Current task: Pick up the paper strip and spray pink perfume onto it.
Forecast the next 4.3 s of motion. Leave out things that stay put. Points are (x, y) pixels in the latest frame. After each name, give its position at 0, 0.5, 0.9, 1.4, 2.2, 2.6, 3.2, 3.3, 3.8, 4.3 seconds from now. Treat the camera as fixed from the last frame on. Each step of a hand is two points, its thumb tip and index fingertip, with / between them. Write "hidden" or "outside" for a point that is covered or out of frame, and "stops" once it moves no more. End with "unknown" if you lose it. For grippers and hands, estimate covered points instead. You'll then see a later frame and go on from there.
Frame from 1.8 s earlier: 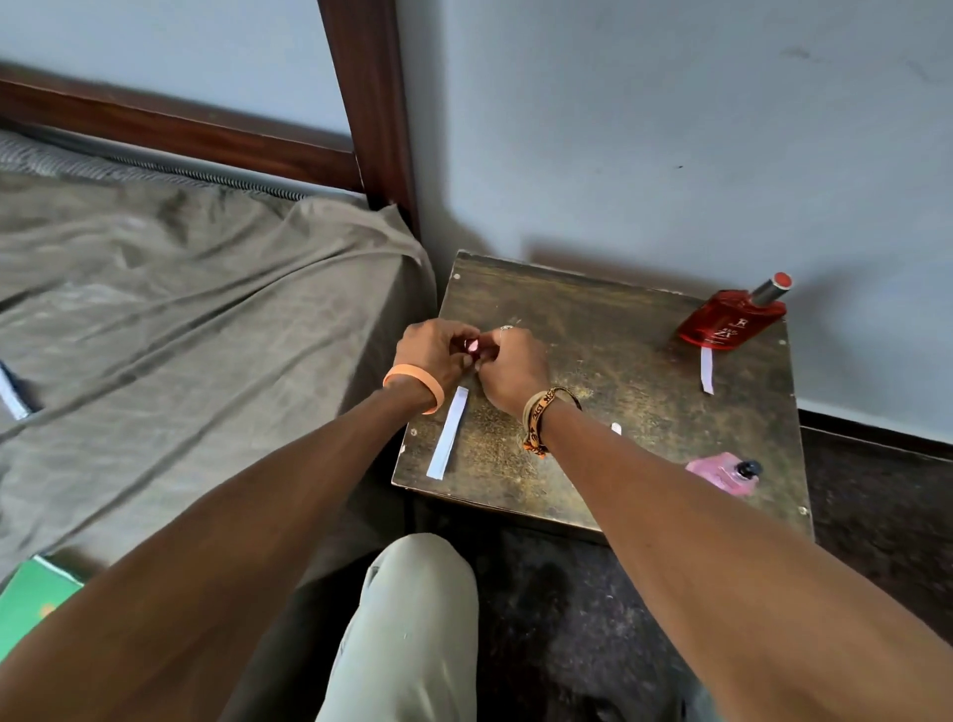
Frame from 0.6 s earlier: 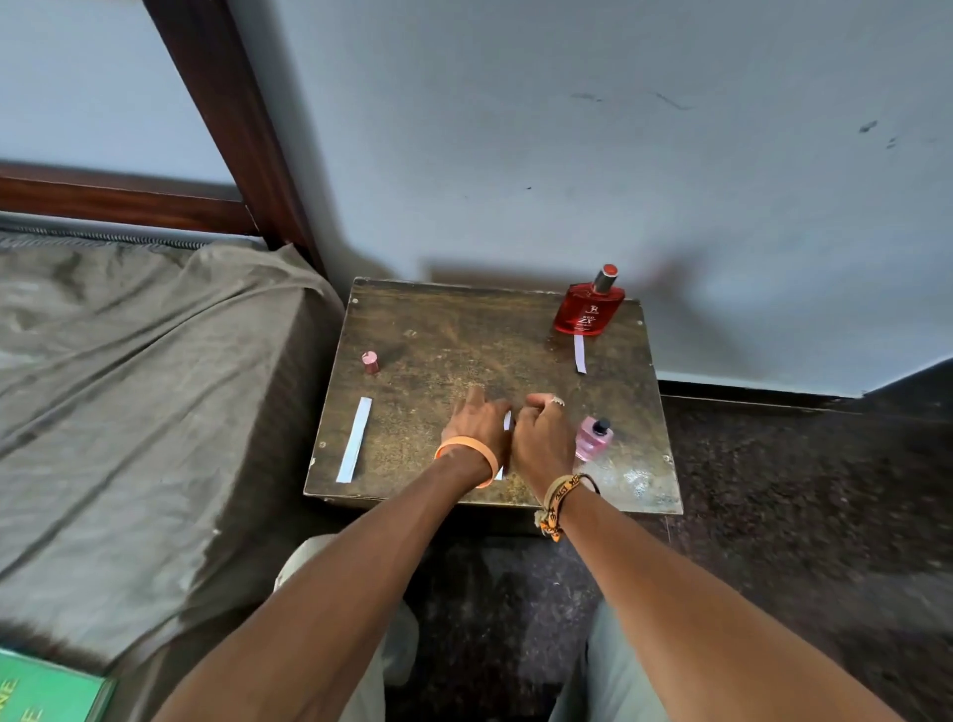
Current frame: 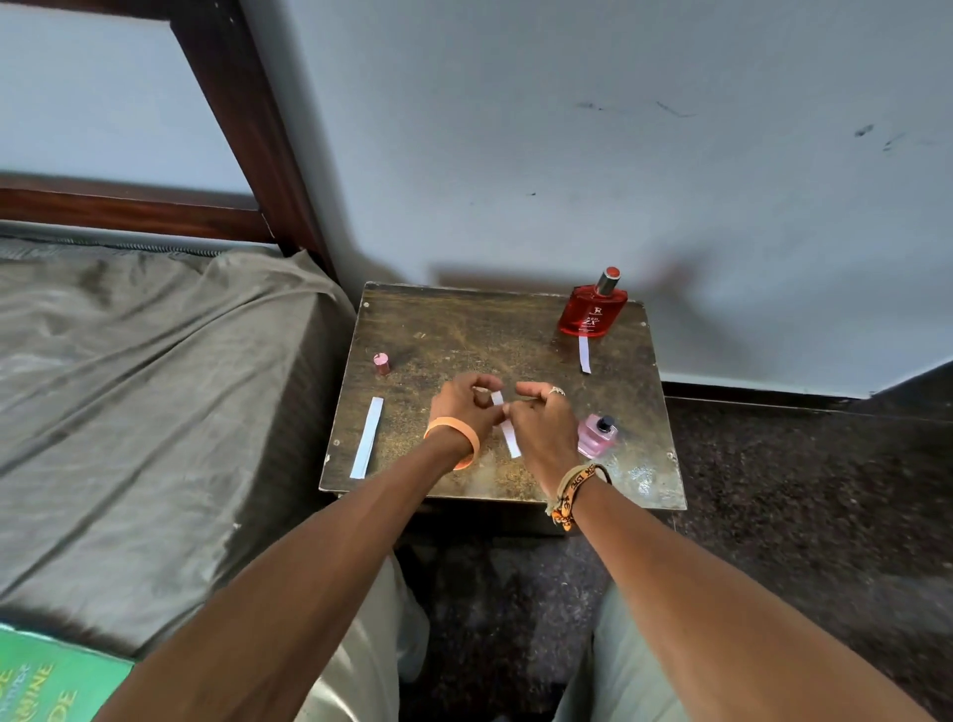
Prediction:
pink perfume bottle: (597, 435) (597, 435) (597, 435) (597, 435) (576, 398) (600, 386) (832, 437) (913, 521) outside (650, 392)
white paper strip: (506, 424) (468, 397) (459, 391) (528, 432) (518, 407) (513, 392) (558, 316) (558, 309) (569, 272) (554, 273)
left hand: (508, 413)/(502, 393) (460, 351)/(454, 342) (463, 350)/(468, 354) (535, 383)/(537, 387) (523, 361)/(540, 365) (524, 324)/(548, 334) (568, 184)/(615, 192) (560, 168)/(609, 170) (576, 115)/(613, 135) (563, 123)/(586, 121)
right hand: (511, 408)/(516, 390) (457, 390)/(461, 372) (448, 400)/(460, 379) (575, 424)/(599, 366) (561, 395)/(589, 354) (575, 375)/(607, 306) (770, 378)/(778, 211) (844, 444)/(774, 251) (799, 403)/outside (613, 364)/(649, 132)

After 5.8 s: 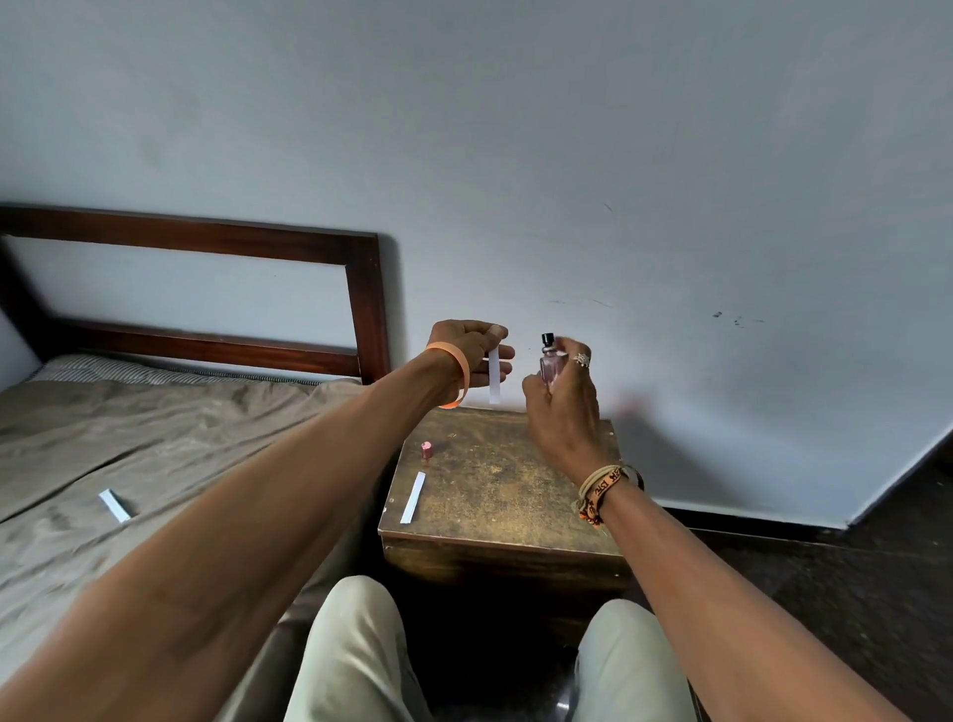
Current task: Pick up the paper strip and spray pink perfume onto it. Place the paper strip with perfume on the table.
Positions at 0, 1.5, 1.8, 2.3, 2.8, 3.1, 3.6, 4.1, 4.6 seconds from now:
small pink perfume cap: (426, 450) (426, 450) (426, 450) (426, 450) (426, 450) (426, 450) (426, 450) (427, 445) (491, 419)
pink perfume bottle: (551, 366) (597, 500) (596, 506) (591, 514) stops
white paper strip: (494, 374) (577, 506) (576, 510) (559, 497) (473, 472) (440, 475) (399, 462) (420, 456) (480, 428)
left hand: (498, 333)/(505, 340) (583, 479)/(590, 481) (580, 485)/(587, 488) (565, 469)/(572, 472) (486, 459)/(486, 444) (455, 459)/(454, 446) (408, 439)/(404, 440) (424, 438)/(420, 439) (483, 410)/(478, 410)
right hand: (535, 374)/(552, 342) (585, 504)/(588, 492) (585, 509)/(590, 495) (579, 478)/(594, 468) (486, 449)/(488, 460) (450, 453)/(455, 459) (429, 430)/(421, 437) (430, 450)/(428, 445) (485, 424)/(489, 418)

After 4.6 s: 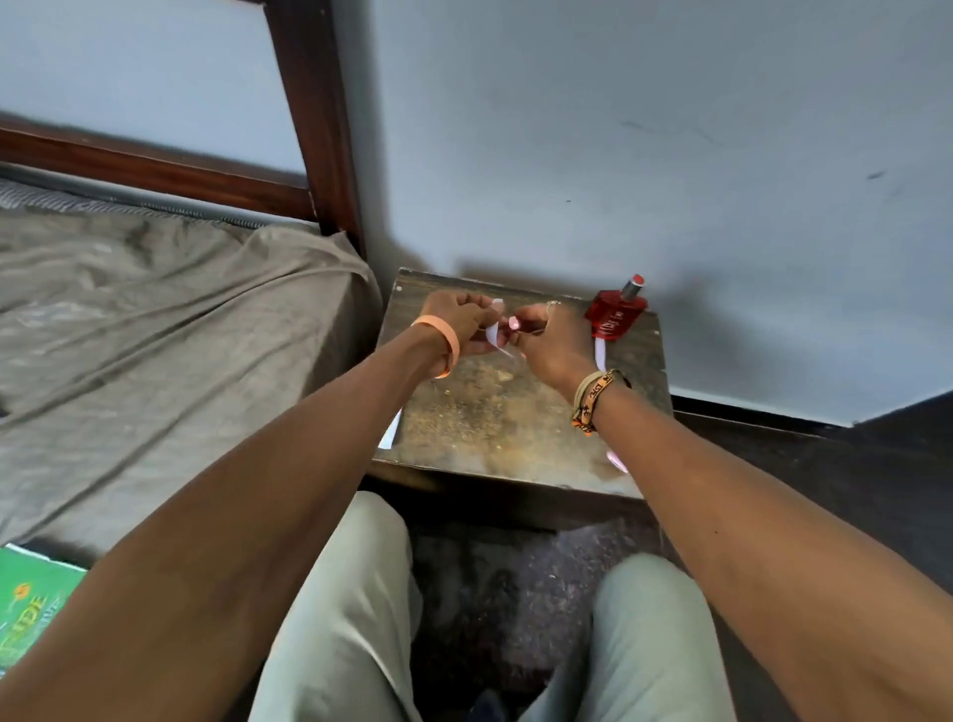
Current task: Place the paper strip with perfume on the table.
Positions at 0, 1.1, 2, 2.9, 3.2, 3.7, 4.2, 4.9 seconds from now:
small pink perfume cap: (512, 325) (663, 435) (657, 445) stops
white paper strip: (494, 336) (642, 446) (620, 436) (482, 320) (497, 310) (538, 363) (543, 337) (523, 289)
left hand: (501, 309)/(494, 309) (657, 426)/(655, 423) (632, 408)/(628, 402) (403, 267)/(406, 308) (429, 273)/(426, 310) (457, 297)/(452, 327) (463, 300)/(463, 322) (468, 307)/(467, 324)
right hand: (502, 331)/(507, 320) (660, 445)/(658, 422) (655, 395)/(650, 401) (505, 292)/(500, 316) (519, 311)/(518, 327) (566, 334)/(562, 349) (561, 312)/(567, 341) (580, 270)/(573, 290)

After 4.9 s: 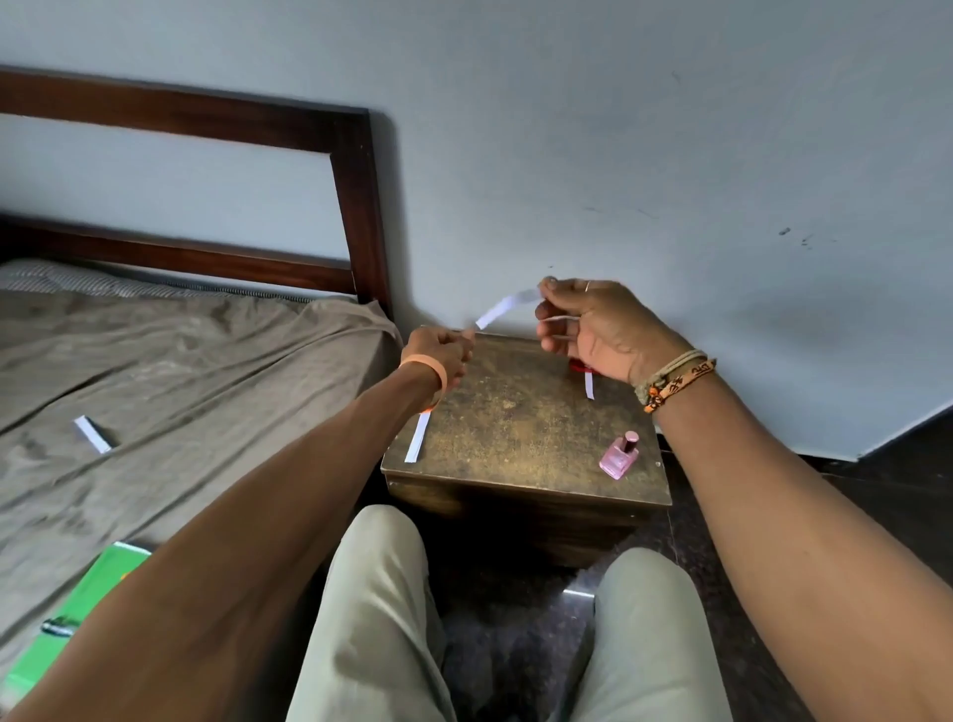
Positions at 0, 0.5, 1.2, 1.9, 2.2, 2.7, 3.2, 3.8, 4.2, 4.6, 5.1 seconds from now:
white paper strip: (502, 307) (517, 361) (518, 374) (523, 381) (502, 381) (496, 376) (478, 378) (476, 365) (476, 363) stops
left hand: (472, 335)/(471, 346) (471, 332)/(471, 346) (486, 328)/(485, 341) (499, 337)/(502, 349) (513, 364)/(510, 366) (494, 371)/(496, 369) (476, 366)/(476, 371) (470, 350)/(471, 360) (468, 351)/(469, 357) (478, 370)/(469, 363) (481, 376)/(470, 366)
right hand: (536, 292)/(534, 306) (528, 341)/(529, 353) (533, 341)/(535, 351) (524, 354)/(530, 365) (514, 347)/(516, 357) (500, 361)/(499, 362) (477, 354)/(475, 356) (477, 341)/(478, 345) stops

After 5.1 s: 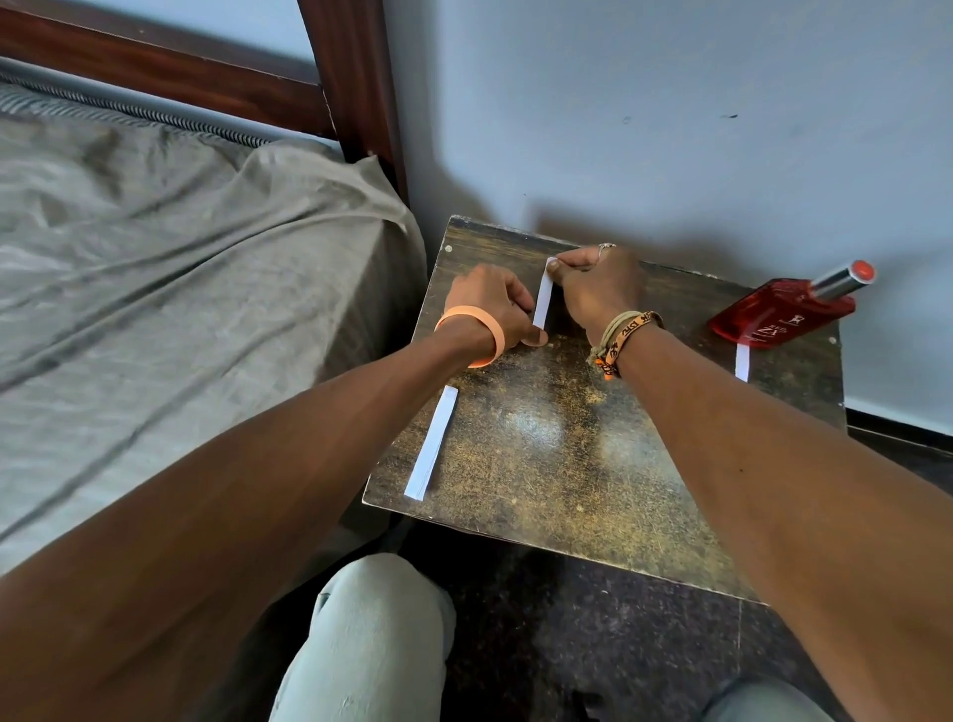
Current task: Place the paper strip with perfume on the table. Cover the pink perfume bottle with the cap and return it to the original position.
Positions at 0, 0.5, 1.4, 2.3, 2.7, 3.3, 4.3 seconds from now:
small pink perfume cap: (872, 579) (872, 579) (872, 579) (866, 565) hidden hidden (854, 554)
pink perfume bottle: (813, 586) (813, 586) (813, 586) (812, 552) (802, 545) (790, 538) (799, 546)
left hand: (553, 339)/(534, 317) (551, 343)/(533, 320) (726, 394)/(723, 368) (826, 591)/(835, 566) (815, 574)/(823, 559) (797, 561)/(807, 558) (793, 560)/(816, 545)
right hand: (553, 256)/(554, 257) (552, 259)/(555, 258) (877, 340)/(860, 321) (871, 581)/(853, 544) (873, 564)/(861, 529) (829, 539)/(836, 522) (819, 532)/(849, 540)

